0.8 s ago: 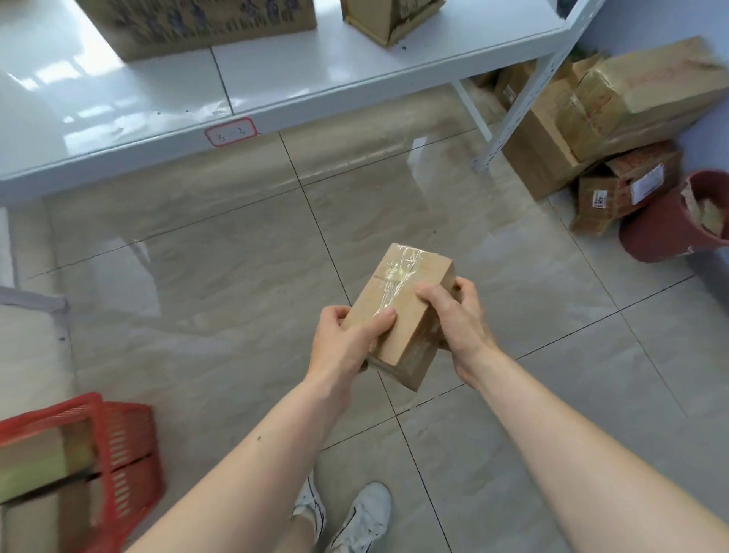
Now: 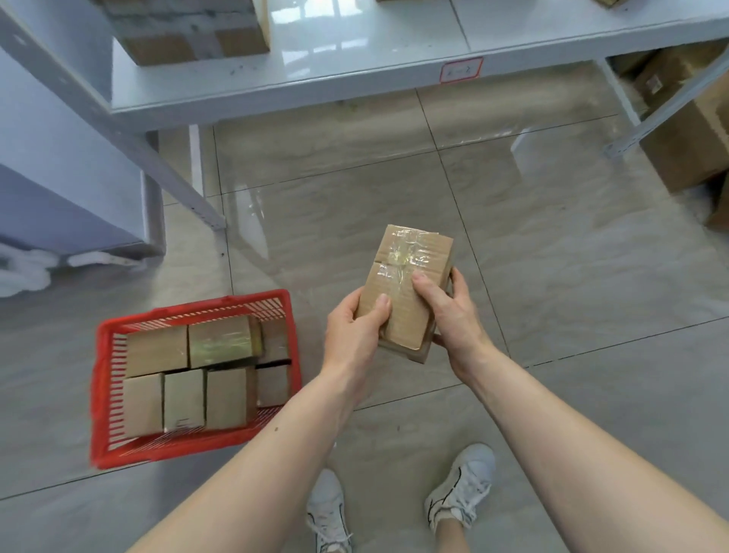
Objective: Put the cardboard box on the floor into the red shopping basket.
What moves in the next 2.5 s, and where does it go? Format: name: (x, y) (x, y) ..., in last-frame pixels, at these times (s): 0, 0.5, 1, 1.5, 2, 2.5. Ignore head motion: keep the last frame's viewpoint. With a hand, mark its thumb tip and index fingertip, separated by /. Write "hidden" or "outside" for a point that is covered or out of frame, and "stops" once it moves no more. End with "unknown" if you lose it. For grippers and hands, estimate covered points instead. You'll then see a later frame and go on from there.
small taped cardboard box: (406, 290) (295, 375) (224, 405) (229, 390) (260, 381) (265, 384)
left hand: (389, 297)/(396, 288) (275, 390)/(279, 373) (202, 422)/(204, 401) (212, 405)/(211, 389) (248, 395)/(249, 385) (259, 396)/(250, 390)
right hand: (410, 275)/(422, 263) (288, 367)/(315, 340) (225, 395)/(250, 375) (231, 387)/(250, 374) (262, 382)/(283, 364) (266, 384)/(286, 368)

